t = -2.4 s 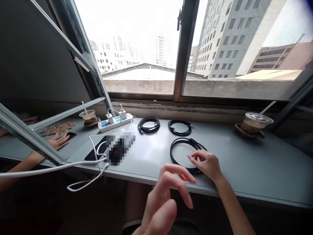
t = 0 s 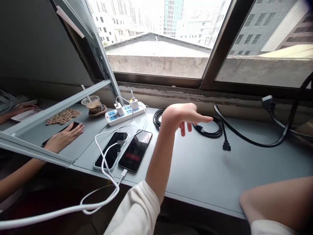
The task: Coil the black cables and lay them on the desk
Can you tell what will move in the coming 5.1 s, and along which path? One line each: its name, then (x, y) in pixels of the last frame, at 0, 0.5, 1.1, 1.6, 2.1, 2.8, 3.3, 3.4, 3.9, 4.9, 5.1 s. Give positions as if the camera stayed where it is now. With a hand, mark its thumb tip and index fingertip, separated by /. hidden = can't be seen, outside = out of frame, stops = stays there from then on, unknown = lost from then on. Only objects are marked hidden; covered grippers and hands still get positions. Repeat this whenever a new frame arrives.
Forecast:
black HDMI cable: (264, 127) (270, 90) outside outside outside (253, 76) (245, 68) (252, 65) (293, 70) outside (287, 94)
left hand: (215, 122)/(198, 127) (213, 75)/(239, 59) (198, 70)/(212, 54) outside/(300, 80) outside/(293, 73) unknown

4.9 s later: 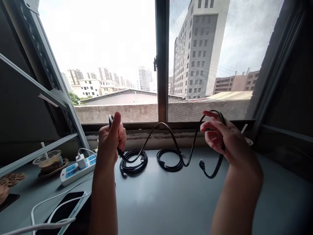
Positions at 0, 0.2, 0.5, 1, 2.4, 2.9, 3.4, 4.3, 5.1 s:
black HDMI cable: (170, 140) (165, 141) (160, 141) (167, 142) (169, 137) (181, 127) (179, 116) (162, 131) (181, 128)
left hand: (121, 113)/(121, 139) (126, 114)/(126, 145) (138, 116)/(138, 150) (145, 121)/(150, 149) (154, 121)/(147, 142) (162, 132)/(165, 141) (174, 143)/(181, 158) (149, 125)/(150, 133) (144, 140)/(144, 122)
right hand: (209, 117)/(202, 114) (192, 122)/(185, 121) (166, 130)/(160, 130) (179, 122)/(179, 112) (183, 121)/(183, 111) (191, 117)/(202, 133) unknown

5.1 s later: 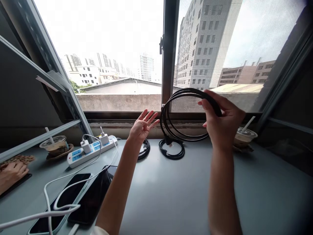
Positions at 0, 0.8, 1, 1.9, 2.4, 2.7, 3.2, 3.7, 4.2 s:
black HDMI cable: (190, 116) hidden hidden (194, 111) (176, 124) (173, 124) (171, 123) (167, 128) (176, 130)
left hand: (149, 127)/(147, 110) (154, 127)/(146, 123) (152, 119)/(143, 123) (168, 116)/(171, 114) (161, 115)/(171, 116) (158, 115)/(165, 123) (156, 106)/(154, 118) (153, 105)/(147, 123) (167, 119)/(164, 127)

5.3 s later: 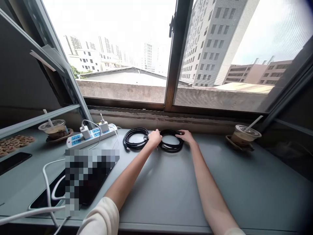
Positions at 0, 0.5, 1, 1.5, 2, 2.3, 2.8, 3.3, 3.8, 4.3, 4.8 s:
left hand: (162, 135)/(158, 133) (161, 135)/(160, 132) (157, 140)/(158, 137) (157, 145)/(159, 143) (165, 151)/(166, 144) (167, 153)/(168, 145) (171, 155)/(174, 152) (180, 163)/(182, 162) (183, 166)/(186, 166) (182, 162)/(184, 160) (176, 159)/(177, 159)
right hand: (176, 133)/(177, 133) (177, 132)/(179, 132) (185, 131)/(186, 133) (178, 136)/(178, 137) (166, 146)/(166, 139) (168, 148)/(169, 138) (170, 148)/(171, 139) (173, 144)/(175, 139) (174, 145)/(175, 141) (175, 145)/(175, 143) (173, 150)/(169, 144)

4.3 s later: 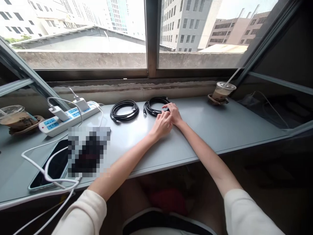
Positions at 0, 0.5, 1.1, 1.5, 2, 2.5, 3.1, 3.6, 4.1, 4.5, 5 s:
black HDMI cable: (125, 110) (125, 110) (125, 110) (125, 110) (125, 110) (125, 110) (125, 110) (122, 112) (122, 110) (111, 107) (145, 125)
left hand: (171, 123)/(172, 121) (165, 121)/(166, 121) (162, 120)/(164, 120) (165, 122)/(167, 121) (166, 123)/(168, 122) (165, 122)/(167, 122) (165, 122)/(167, 121) (135, 110)/(131, 109) (133, 108)/(131, 110) (121, 104)/(120, 104) (158, 137)/(156, 137)
right hand: (163, 111)/(163, 109) (161, 115)/(157, 111) (159, 117)/(156, 111) (161, 116)/(157, 110) (161, 115)/(159, 110) (161, 116)/(158, 111) (161, 116)/(158, 111) (172, 107)/(171, 104) (171, 112)/(171, 110) (170, 112)/(171, 112) (171, 114)/(171, 109)

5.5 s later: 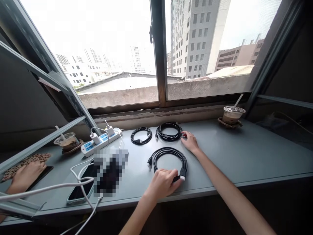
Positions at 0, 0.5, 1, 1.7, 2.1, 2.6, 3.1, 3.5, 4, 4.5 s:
black HDMI cable: (168, 163) (168, 166) (166, 167) (165, 165) (164, 165) (166, 165) (167, 165) (164, 163) (138, 110) (137, 110)
left hand: (180, 179)/(176, 178) (180, 182)/(173, 185) (178, 178)/(173, 187) (171, 176)/(167, 186) (168, 173)/(165, 184) (169, 173)/(166, 180) (165, 170)/(163, 177) (163, 155)/(166, 164) (148, 92)/(157, 101) (141, 95)/(149, 101)
right hand: (182, 138)/(181, 134) (186, 137)/(183, 135) (185, 136)/(185, 136) (180, 136)/(182, 138) (179, 140)/(178, 142) (177, 142)/(176, 144) (169, 153)/(172, 152) (165, 149)/(165, 148) (144, 114)/(138, 98) (155, 96)/(152, 95)

